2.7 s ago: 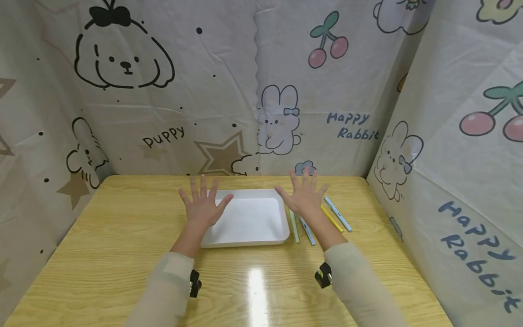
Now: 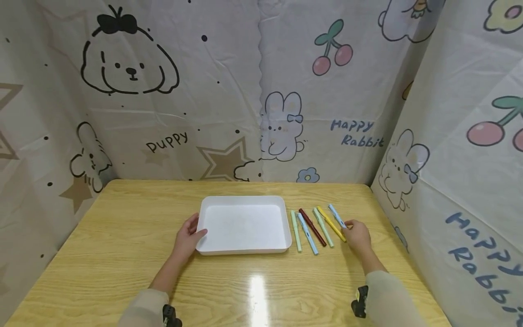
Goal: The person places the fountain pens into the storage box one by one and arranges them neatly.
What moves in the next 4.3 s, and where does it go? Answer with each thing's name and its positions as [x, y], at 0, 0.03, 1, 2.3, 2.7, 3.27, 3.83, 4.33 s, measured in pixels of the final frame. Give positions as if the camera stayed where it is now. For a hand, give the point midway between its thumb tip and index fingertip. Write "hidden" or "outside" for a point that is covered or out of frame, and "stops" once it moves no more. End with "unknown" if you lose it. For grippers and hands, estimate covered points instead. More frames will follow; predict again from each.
light blue fountain pen: [339, 219] [340, 219] [340, 214] [326, 210] [320, 209] [312, 210] [307, 211] [300, 213]
right hand: [341, 225] [341, 225] [344, 221] [333, 214] [328, 213] [320, 212] [315, 213] [310, 214]

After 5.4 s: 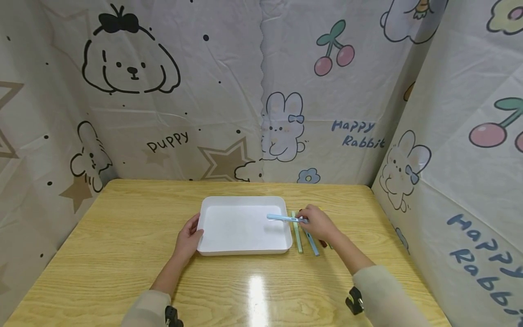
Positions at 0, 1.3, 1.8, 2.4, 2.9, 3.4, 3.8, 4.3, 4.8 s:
light blue fountain pen: [288, 219] [264, 226] [258, 229] [251, 234] [250, 238] stops
right hand: [296, 219] [274, 226] [267, 229] [261, 232] [259, 236] stops

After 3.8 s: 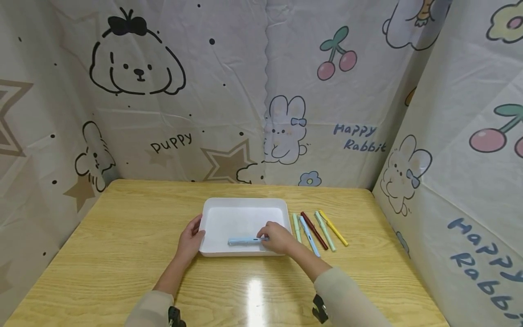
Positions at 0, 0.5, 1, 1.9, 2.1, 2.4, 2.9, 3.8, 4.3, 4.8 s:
right hand: [259, 238] [260, 241] [260, 241] [266, 227] [271, 221] [281, 215] [298, 209] [321, 212] [330, 215] [333, 219]

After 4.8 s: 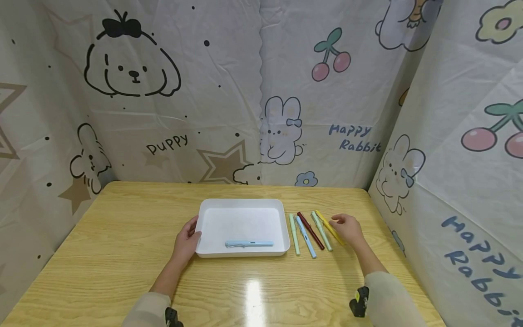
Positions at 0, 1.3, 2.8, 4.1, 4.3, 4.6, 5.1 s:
yellow fountain pen: [329, 227] [326, 225] [330, 222] [318, 216] [315, 215] [313, 215] [308, 215]
right hand: [329, 219] [327, 226] [332, 225] [322, 218] [319, 217] [316, 216] [311, 216]

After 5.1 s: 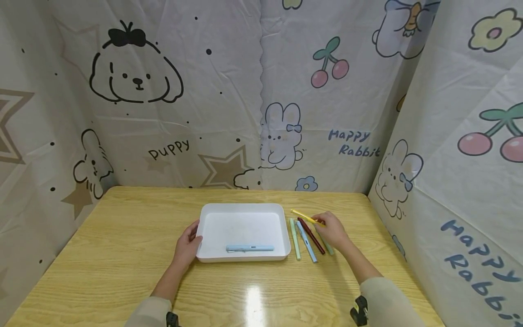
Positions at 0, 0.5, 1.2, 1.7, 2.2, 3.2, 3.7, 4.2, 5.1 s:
yellow fountain pen: [309, 218] [305, 219] [290, 220] [279, 225] [269, 229] [254, 236] [252, 237] [251, 239] [249, 241]
right hand: [312, 220] [307, 220] [294, 222] [284, 226] [273, 229] [258, 235] [256, 236] stops

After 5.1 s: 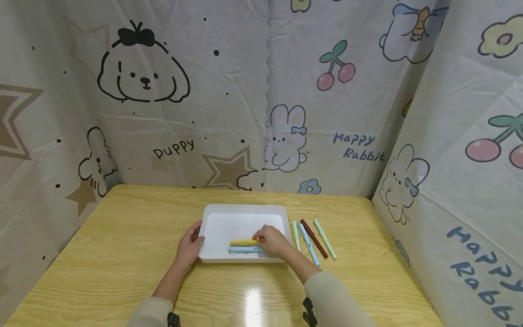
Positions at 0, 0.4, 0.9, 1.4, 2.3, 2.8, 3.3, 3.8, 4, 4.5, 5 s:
right hand: [255, 238] [255, 240] [256, 241] [257, 238] [273, 222] [290, 216] [308, 215] [318, 219] [320, 222] [322, 227] [320, 230]

